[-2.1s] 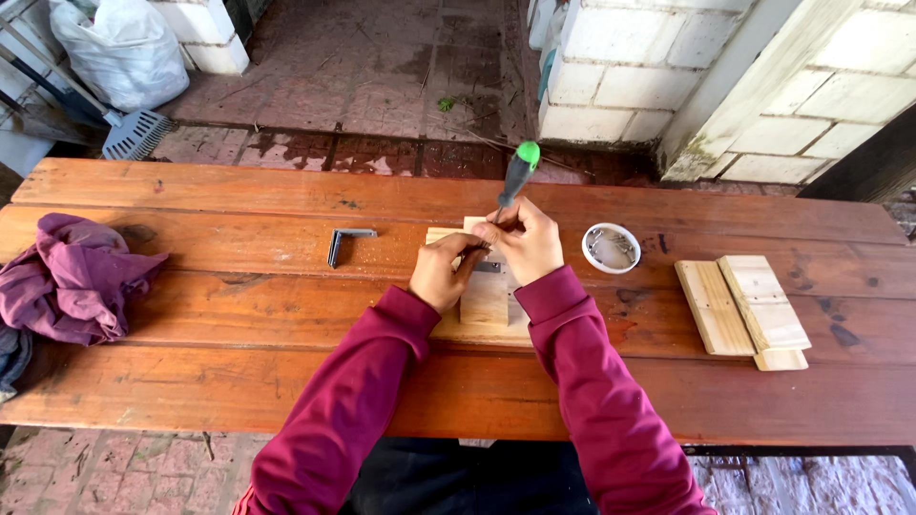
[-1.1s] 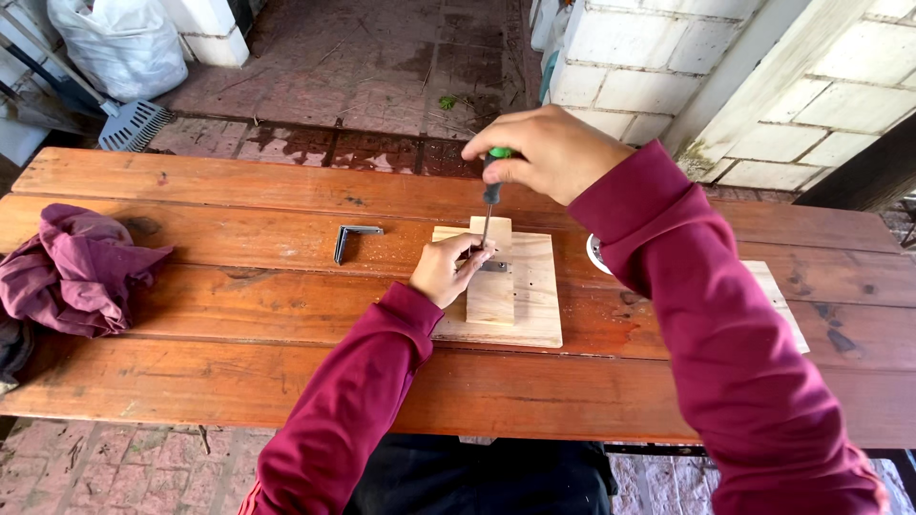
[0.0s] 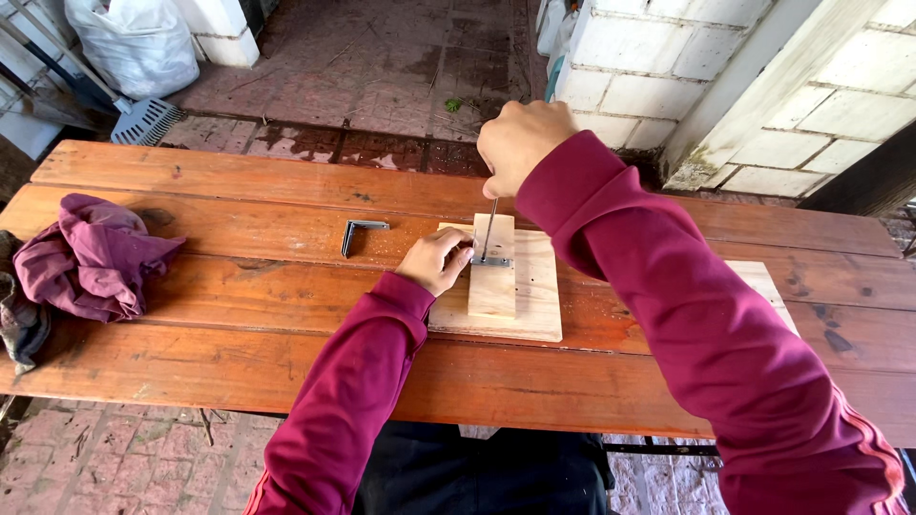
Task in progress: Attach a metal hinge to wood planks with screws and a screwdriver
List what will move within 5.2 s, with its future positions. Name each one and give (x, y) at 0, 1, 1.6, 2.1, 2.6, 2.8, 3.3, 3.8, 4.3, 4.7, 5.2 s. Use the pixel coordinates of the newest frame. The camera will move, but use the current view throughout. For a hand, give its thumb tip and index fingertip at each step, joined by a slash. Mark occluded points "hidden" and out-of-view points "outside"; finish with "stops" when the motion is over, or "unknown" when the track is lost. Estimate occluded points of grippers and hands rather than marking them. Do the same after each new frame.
green and black screwdriver: (495, 200) (542, 202) (541, 200) (547, 202) (550, 203) (549, 202) (541, 203) (533, 200) (522, 209) (514, 214) (534, 211)
right hand: (493, 185)/(501, 180) (542, 201)/(549, 190) (540, 192)/(556, 189) (547, 191)/(565, 188) (547, 194)/(565, 191) (550, 195)/(566, 193) (559, 200)/(550, 186) (536, 200)/(545, 189) (511, 197)/(531, 174) (517, 180)/(514, 185) (537, 201)/(545, 185)

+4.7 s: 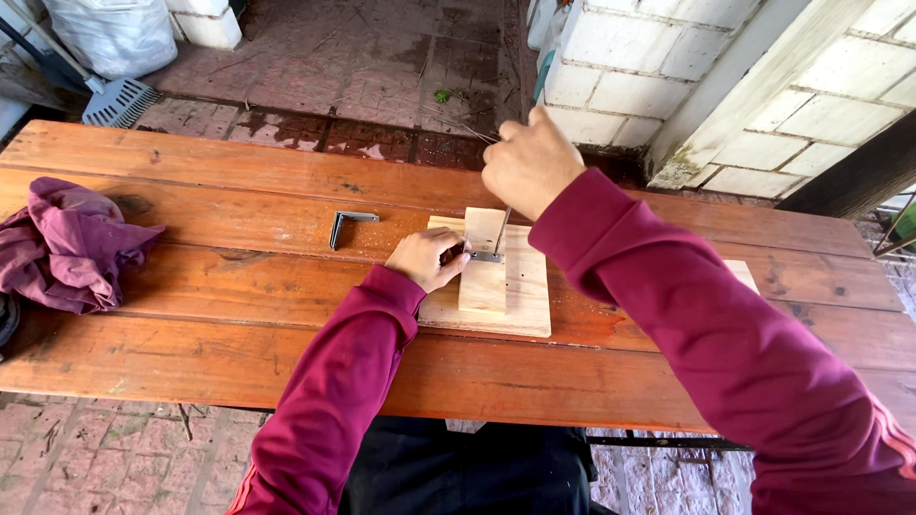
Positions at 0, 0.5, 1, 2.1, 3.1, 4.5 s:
green and black screwdriver: (508, 212) (526, 209) (556, 225) (606, 287) stops
narrow wooden plank: (484, 262) (484, 262) (484, 262) (482, 227) (459, 199) (455, 230)
metal angle bracket: (485, 256) (485, 256) (485, 256) (482, 235) (466, 221) (459, 251)
left hand: (468, 256)/(467, 244) (469, 258)/(468, 247) (462, 262)/(466, 239) (472, 246)/(471, 239) (436, 207)/(427, 204) (423, 237)/(426, 217)
right hand: (512, 179)/(508, 183) (530, 199)/(538, 184) (567, 208)/(584, 222) (475, 278)/(518, 234) (501, 257)/(532, 202) (603, 238)/(604, 235)

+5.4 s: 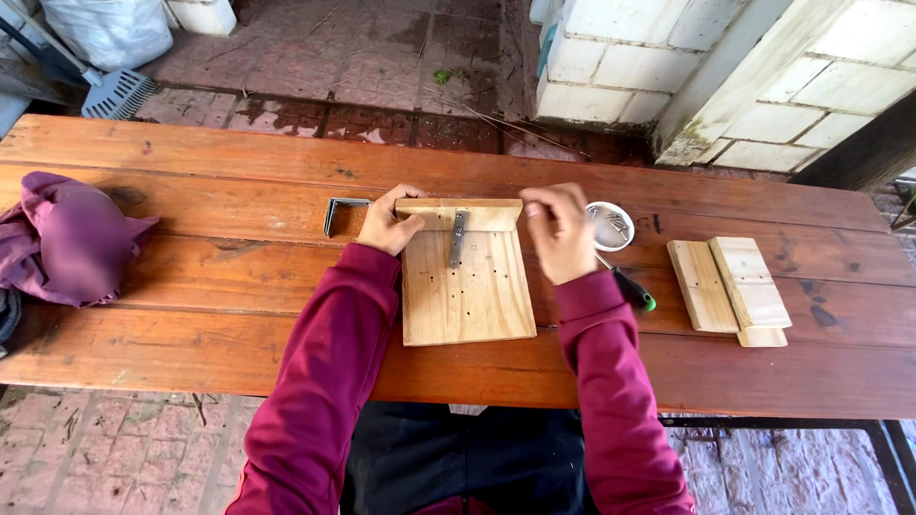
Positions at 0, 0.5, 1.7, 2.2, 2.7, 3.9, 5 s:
green and black screwdriver: (613, 272) (613, 272) (613, 272) (613, 272) (613, 272) (608, 270) (529, 210)
left hand: (420, 216)/(427, 198) (419, 217)/(424, 198) (423, 219)/(427, 200) (422, 218)/(425, 198) (422, 216)/(426, 198) (451, 245)/(443, 234) (459, 258)/(455, 238)
right hand: (534, 204)/(525, 194) (467, 237)/(463, 231) (466, 241)/(460, 236) (461, 239)/(457, 236) (456, 240)/(456, 235) (620, 299)/(628, 275) (563, 208)/(551, 194)

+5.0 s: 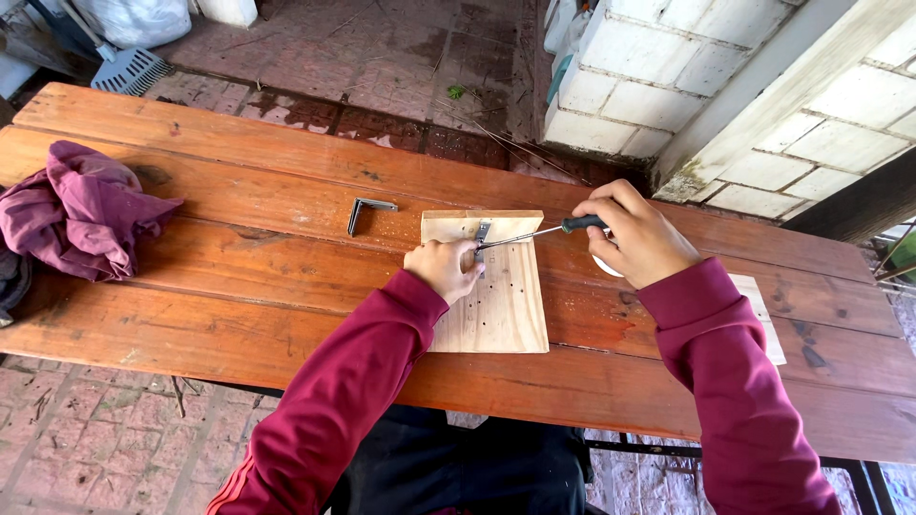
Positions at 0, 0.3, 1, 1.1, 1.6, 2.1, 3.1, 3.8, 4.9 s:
green and black screwdriver: (561, 227) (546, 210) (496, 199) (501, 196) (498, 212) (497, 204) (492, 218) (500, 205) (506, 199)
left hand: (479, 268)/(475, 249) (477, 267)/(473, 249) (477, 260)/(474, 251) (478, 256)/(475, 249) (475, 259)/(475, 252) (474, 260)/(475, 249) (474, 261)/(476, 251) (474, 259)/(475, 249) (489, 239)/(483, 234)
right hand: (594, 229)/(583, 214) (575, 207)/(561, 200) (501, 192)/(507, 183) (516, 193)/(511, 185) (504, 192)/(516, 193) (505, 206)/(509, 198) (496, 179)/(506, 184) (504, 185)/(513, 181) (472, 161)/(543, 171)

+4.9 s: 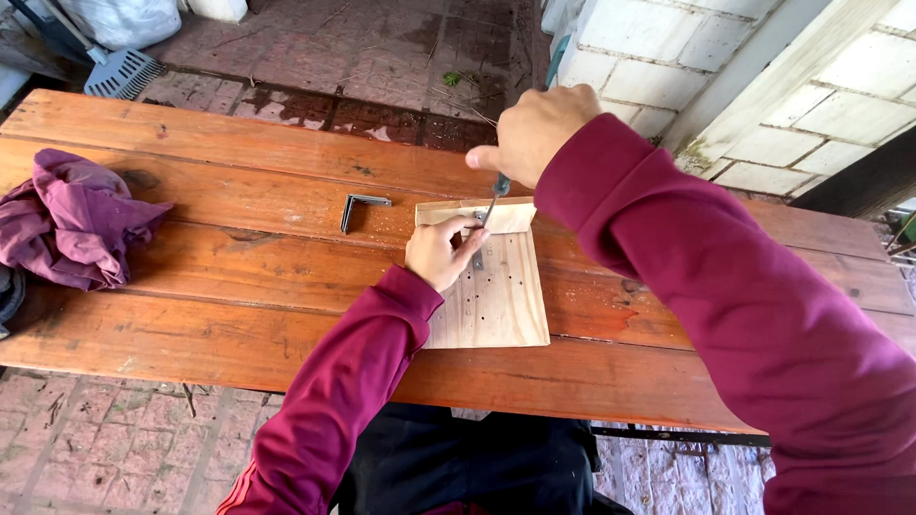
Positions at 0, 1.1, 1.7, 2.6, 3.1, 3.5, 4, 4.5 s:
green and black screwdriver: (498, 192) (504, 189) (503, 191) (485, 195) (493, 204) (486, 256) (458, 188) (445, 198)
left hand: (486, 232)/(480, 226) (487, 236)/(483, 230) (487, 240)/(481, 235) (489, 236)/(483, 229) (485, 231)/(484, 233) (469, 227)/(477, 228) (456, 227)/(425, 207) (461, 228)/(422, 208)
right hand: (462, 153)/(537, 160) (488, 128)/(544, 162) (495, 178)/(518, 164) (442, 141)/(519, 157) (510, 289)/(495, 265) (500, 300)/(493, 285) (495, 309)/(484, 277) (640, 246)/(642, 235)

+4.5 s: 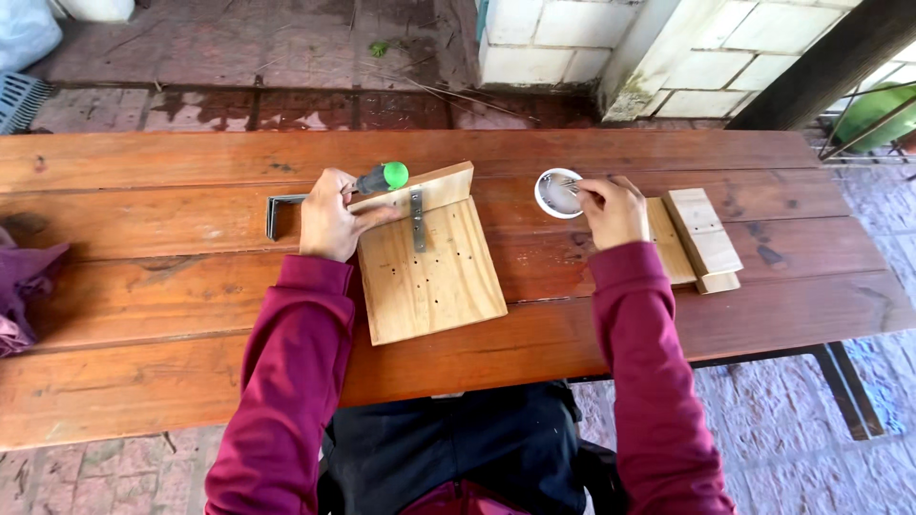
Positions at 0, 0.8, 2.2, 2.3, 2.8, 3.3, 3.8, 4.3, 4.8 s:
green and black screwdriver: (369, 182) (380, 184) (388, 200) (387, 199) (373, 190) (428, 206) (442, 193) stops
left hand: (394, 210)/(347, 197) (389, 208)/(344, 198) (385, 208)/(347, 202) (385, 208)/(347, 202) (386, 203)/(338, 198) (406, 230)/(416, 242) (425, 237)/(426, 230) (435, 240)/(436, 230) (436, 238)/(436, 230)
right hand: (579, 194)/(579, 183) (534, 190)/(535, 182) (430, 238)/(430, 244) (428, 244)/(429, 248) (416, 249)/(426, 241) (422, 255)/(430, 151) (444, 183)/(460, 105) (443, 184)/(451, 111) (448, 180)/(453, 109)

